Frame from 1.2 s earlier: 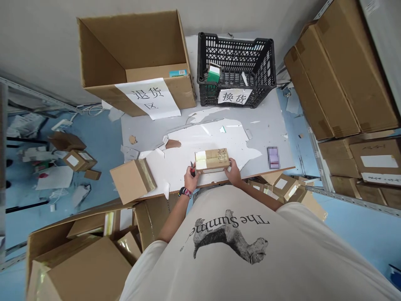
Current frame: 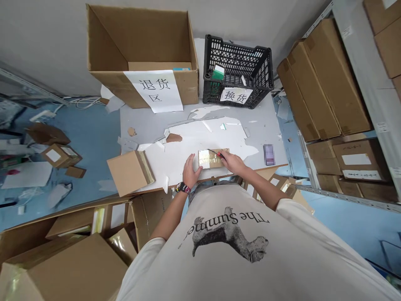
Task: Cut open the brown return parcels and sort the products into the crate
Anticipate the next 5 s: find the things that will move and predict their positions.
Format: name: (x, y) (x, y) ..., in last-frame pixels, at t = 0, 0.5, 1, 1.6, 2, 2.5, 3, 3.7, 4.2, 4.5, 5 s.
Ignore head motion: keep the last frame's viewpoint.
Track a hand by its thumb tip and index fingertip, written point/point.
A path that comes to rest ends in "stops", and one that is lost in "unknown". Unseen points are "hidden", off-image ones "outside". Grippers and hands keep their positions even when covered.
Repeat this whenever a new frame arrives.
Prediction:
red and black utility knife: (220, 155) (212, 159) (211, 159) (211, 159) (223, 157) (236, 157) stops
left hand: (204, 166)/(196, 155) (207, 168)/(199, 153) (206, 168)/(201, 152) (205, 167)/(200, 151) (205, 167)/(200, 151) (204, 167)/(199, 151) (202, 167)/(198, 152) (226, 166)/(222, 160) (226, 165)/(223, 161) (225, 164)/(223, 163) (225, 164)/(222, 159)
right hand: (222, 159)/(218, 155) (215, 160)/(212, 159) (215, 161)/(212, 160) (216, 161)/(213, 159) (226, 160)/(222, 159) (242, 160)/(237, 159) (243, 160)/(238, 159) (238, 158)/(235, 158) (238, 160)/(236, 162) stops

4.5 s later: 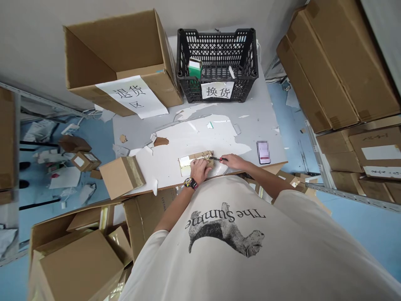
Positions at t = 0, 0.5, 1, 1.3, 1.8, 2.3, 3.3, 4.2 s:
red and black utility knife: (222, 159) (223, 160) (219, 160) (222, 161) (218, 162) (218, 157) (207, 159) (171, 172)
left hand: (211, 167)/(210, 164) (211, 166)/(209, 161) (212, 168)/(208, 163) (210, 167)/(207, 162) (210, 169)/(208, 164) (210, 168)/(208, 163) (207, 171)/(206, 163) (169, 176)/(174, 174)
right hand: (222, 161)/(222, 163) (223, 161)/(222, 162) (221, 164)/(216, 158) (224, 164)/(220, 158) (221, 164)/(215, 158) (220, 162)/(216, 154) (203, 159)/(204, 155) (188, 174)/(193, 165)

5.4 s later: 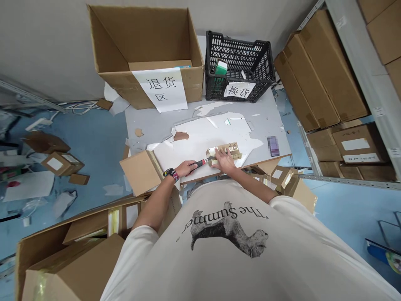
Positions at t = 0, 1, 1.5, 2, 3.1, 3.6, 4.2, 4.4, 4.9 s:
red and black utility knife: (199, 164) (198, 167) (200, 164) (199, 162) (193, 157) (197, 158) (201, 158) stops
left hand: (201, 166)/(196, 169) (197, 171)/(199, 163) (198, 168)/(200, 161) (197, 167)/(198, 160) (192, 165)/(189, 160) (196, 165)/(192, 160) (219, 158)/(222, 159) (221, 158)/(219, 160) (205, 161)/(210, 153)
right hand: (212, 165)/(213, 155) (220, 154)/(213, 146) (221, 156)/(213, 147) (221, 156)/(213, 148) (225, 153)/(217, 147) (232, 146)/(230, 147) (227, 155)/(223, 148) stops

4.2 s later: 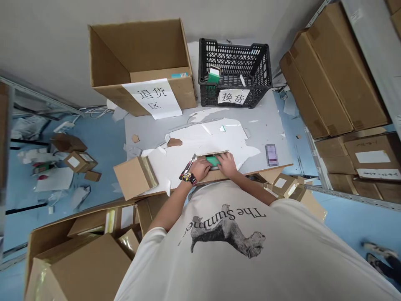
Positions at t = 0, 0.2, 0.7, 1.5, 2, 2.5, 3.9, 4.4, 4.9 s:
small taped brown parcel: (212, 166) (212, 166) (209, 165) (213, 166) (210, 167) (210, 165) (210, 135) stops
green and white product box: (212, 161) (212, 161) (212, 161) (214, 160) (215, 160) (215, 159) (200, 151) (219, 156) (223, 158)
left hand: (209, 167)/(213, 168) (211, 167)/(210, 169) (194, 169)/(200, 162) unknown
right hand: (218, 164)/(215, 157) (220, 163)/(216, 160) (220, 162)/(215, 159) (226, 164)/(222, 160) (225, 164)/(221, 153) (228, 163)/(223, 152) (222, 140)/(228, 138) (229, 149)/(226, 144) (228, 158)/(224, 151)

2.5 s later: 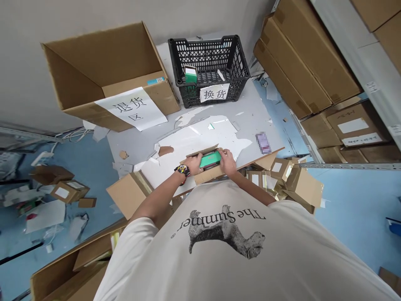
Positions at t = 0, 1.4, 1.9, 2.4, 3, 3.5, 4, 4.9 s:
small taped brown parcel: (207, 166) (200, 136) stops
green and white product box: (210, 159) (193, 154) (213, 155) (217, 156) (212, 158) (214, 161) (211, 162) (214, 158)
left hand: (202, 168)/(201, 157) (199, 165)/(192, 155) (216, 167)/(207, 156) (218, 164)/(209, 156) (217, 163)/(207, 156) (218, 164)/(209, 154) stops
right hand: (223, 160)/(217, 150) (213, 138)/(218, 135) (222, 146)/(218, 141) (222, 155)/(217, 149) (214, 160)/(210, 156) (216, 163)/(210, 157) (216, 162)/(207, 162) (216, 159)/(217, 159)

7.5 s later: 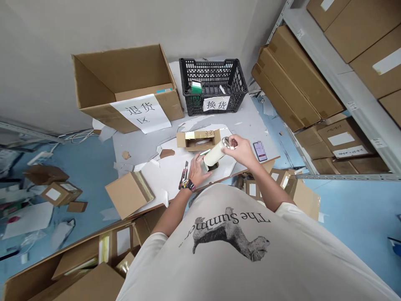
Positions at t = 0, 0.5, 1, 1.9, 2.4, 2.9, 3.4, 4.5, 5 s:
green and white product box: (210, 165) (216, 161) (216, 161) (216, 161) (216, 161) (216, 161) (216, 161) (227, 151) hidden
cream bottle with steel lid: (216, 153) (213, 138) (209, 145) (205, 141) (208, 136) (213, 143) (234, 139) (242, 152) (257, 146)
left hand: (211, 172)/(205, 156) (191, 146)/(205, 142) (212, 167)/(187, 158) (217, 167)/(191, 151) (207, 168)/(190, 151) (209, 166)/(200, 166) (217, 169)/(201, 156) (227, 162)/(218, 157) unknown
right hand: (223, 149)/(231, 146) (227, 130)/(227, 121) (233, 141)/(220, 111) (214, 120)/(206, 117) (223, 127)/(215, 100) (227, 131)/(220, 116) (240, 134)/(241, 126) (236, 158)/(243, 146) (253, 155)/(263, 140)

